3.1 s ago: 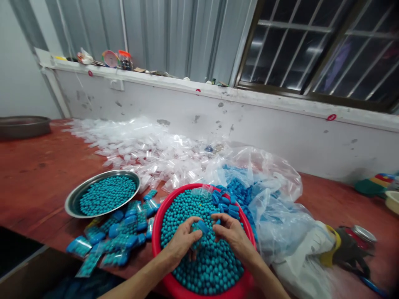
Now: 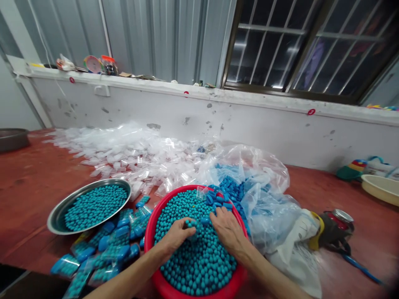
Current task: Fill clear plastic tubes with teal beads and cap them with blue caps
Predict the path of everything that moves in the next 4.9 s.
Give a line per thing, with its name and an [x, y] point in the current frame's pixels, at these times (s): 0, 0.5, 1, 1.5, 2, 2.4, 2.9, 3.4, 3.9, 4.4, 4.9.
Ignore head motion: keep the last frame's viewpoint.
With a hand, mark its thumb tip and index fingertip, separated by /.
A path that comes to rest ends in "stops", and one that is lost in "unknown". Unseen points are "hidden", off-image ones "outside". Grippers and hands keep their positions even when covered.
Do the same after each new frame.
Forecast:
clear plastic tube: [189, 228] [189, 228] [188, 229] [192, 229] [189, 230] [187, 232] [190, 230] [195, 233] [195, 241] [159, 227] hidden
blue cap: [205, 221] [198, 214] [194, 222] [194, 219] [190, 220] [191, 222] [193, 220] [198, 226] [195, 230] [165, 221] hidden
left hand: [199, 229]/[199, 226] [195, 218]/[196, 224] [195, 229]/[197, 225] [197, 225]/[197, 216] [194, 224]/[195, 216] [193, 221]/[194, 215] [195, 222]/[195, 215] [200, 231]/[200, 219] [201, 232]/[204, 222] [164, 224]/[168, 211] [171, 217]/[176, 205]
right hand: [219, 221]/[213, 222] [200, 215]/[194, 212] [199, 225]/[195, 223] [200, 219]/[194, 213] [196, 223]/[188, 217] [196, 223]/[188, 218] [202, 227]/[196, 215] [200, 232]/[196, 218] [189, 254]/[193, 211] [199, 220]/[198, 202] [205, 196]/[200, 193]

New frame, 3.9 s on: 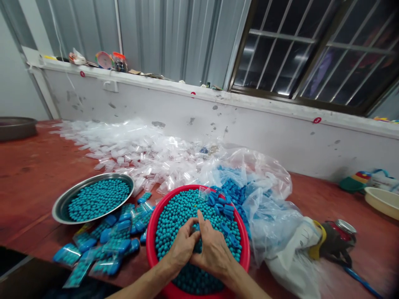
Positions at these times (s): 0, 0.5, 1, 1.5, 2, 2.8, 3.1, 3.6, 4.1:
clear plastic tube: [197, 239] [162, 224] hidden hidden hidden hidden hidden hidden hidden
blue cap: [197, 228] [168, 218] hidden hidden hidden hidden hidden hidden hidden
clear plastic tube: hidden [204, 195] [202, 194] [187, 234] [197, 230] [194, 229] [190, 232] [185, 236] [185, 235]
blue cap: hidden hidden hidden hidden hidden [203, 220] [199, 225] [197, 231] [192, 226]
left hand: [203, 231]/[206, 222] [167, 221]/[171, 208] [174, 215]/[179, 203] [186, 236]/[188, 235] [207, 234]/[208, 231] [201, 228]/[200, 228] [199, 229]/[197, 228] [194, 226]/[191, 226] [193, 226]/[191, 226]
right hand: [190, 253]/[196, 210] [201, 220]/[201, 201] [207, 196]/[202, 193] [207, 232]/[206, 219] [206, 227]/[202, 222] [207, 226]/[199, 219] [206, 224]/[201, 229] [199, 228]/[204, 222] [196, 228]/[190, 220]

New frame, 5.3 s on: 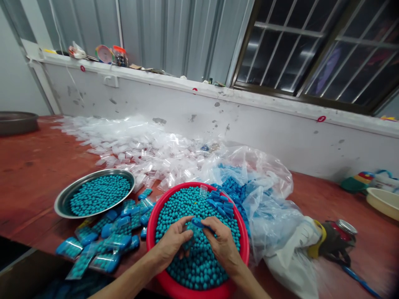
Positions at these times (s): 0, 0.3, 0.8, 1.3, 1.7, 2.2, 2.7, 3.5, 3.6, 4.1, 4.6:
clear plastic tube: [188, 235] [188, 236] [190, 238] [192, 235] [193, 240] [193, 234] [173, 229] hidden hidden hidden hidden
blue cap: [198, 223] [198, 223] [193, 229] [196, 225] [193, 228] [195, 224] [177, 221] hidden hidden hidden hidden
clear plastic tube: [203, 192] [203, 192] [203, 192] [203, 192] [203, 192] [203, 192] [203, 192] [204, 193] [200, 202] [186, 228] [193, 225]
left hand: [197, 230]/[195, 218] [197, 228]/[195, 218] [197, 230]/[195, 224] [196, 229]/[194, 218] [202, 232]/[201, 223] [198, 227]/[198, 217] [177, 224]/[179, 214] [187, 202]/[185, 200] [194, 198]/[195, 203] [187, 231]/[186, 228] [203, 224]/[202, 221]
right hand: [205, 229]/[197, 223] [205, 231]/[197, 228] [203, 237]/[195, 234] [198, 236]/[196, 220] [185, 258]/[190, 215] [187, 259]/[199, 210] [180, 255]/[184, 217] [204, 194]/[203, 192] [200, 200]/[198, 196] [211, 218]/[213, 214] [211, 212]/[207, 211]

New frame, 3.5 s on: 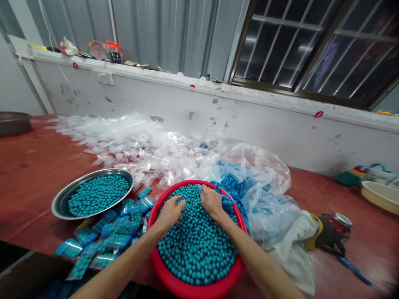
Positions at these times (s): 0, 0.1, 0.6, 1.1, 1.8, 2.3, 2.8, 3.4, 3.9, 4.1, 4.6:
clear plastic tube: [203, 191] [199, 200] [187, 226] [194, 223] [189, 221] [191, 225] [192, 228] [194, 227] [195, 232] [190, 229] [126, 223]
blue cap: hidden hidden hidden hidden [204, 207] [194, 216] [194, 219] [193, 221] [192, 223] [192, 219] [138, 221]
left hand: [186, 201]/[184, 199] [193, 197]/[194, 202] [186, 230]/[186, 227] [202, 223]/[201, 220] [193, 215]/[194, 213] [199, 223]/[200, 216] [197, 223]/[197, 214] [197, 225]/[195, 211] [201, 225]/[201, 220] [194, 222]/[195, 213] [130, 221]/[131, 207]
right hand: [203, 193]/[201, 190] [199, 199]/[197, 194] [211, 215]/[212, 212] [210, 210]/[206, 209] [205, 210]/[204, 208] [201, 215]/[192, 221] [200, 222]/[198, 232] [187, 249]/[193, 210] [181, 252]/[189, 216] [189, 248]/[196, 208] [187, 282]/[174, 263]

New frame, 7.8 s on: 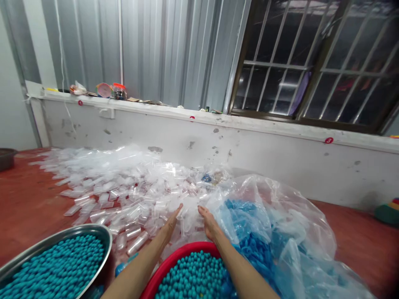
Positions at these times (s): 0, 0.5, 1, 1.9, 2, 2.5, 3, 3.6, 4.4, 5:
bunch of empty clear tubes: [191, 218] [202, 237] [204, 280] [193, 293] stops
left hand: [186, 203]/[193, 209] [196, 213]/[198, 210] [210, 269]/[210, 250] outside outside outside outside outside outside outside

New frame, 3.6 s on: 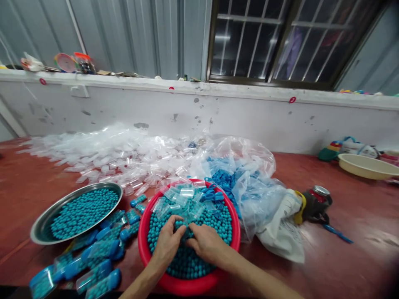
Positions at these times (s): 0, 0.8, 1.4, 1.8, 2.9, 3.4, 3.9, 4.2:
clear plastic tube: [182, 229] [187, 234] [187, 234] [188, 235] [187, 236] [186, 234] stops
blue cap: hidden [218, 208] [206, 219] [195, 223] [191, 226] [189, 224] [188, 225] [191, 220]
left hand: [186, 226]/[185, 222] [195, 231]/[192, 232] [195, 231]/[195, 227] [195, 234]/[195, 229] [193, 235]/[193, 218] [192, 231]/[193, 219] [189, 227]/[188, 216] [191, 227]/[190, 215]
right hand: [187, 243]/[187, 238] [212, 216]/[212, 210] [214, 222]/[209, 221] [192, 228]/[190, 226] [197, 230]/[189, 232] [195, 227]/[185, 222] [193, 224]/[186, 234] [195, 220]/[187, 218]

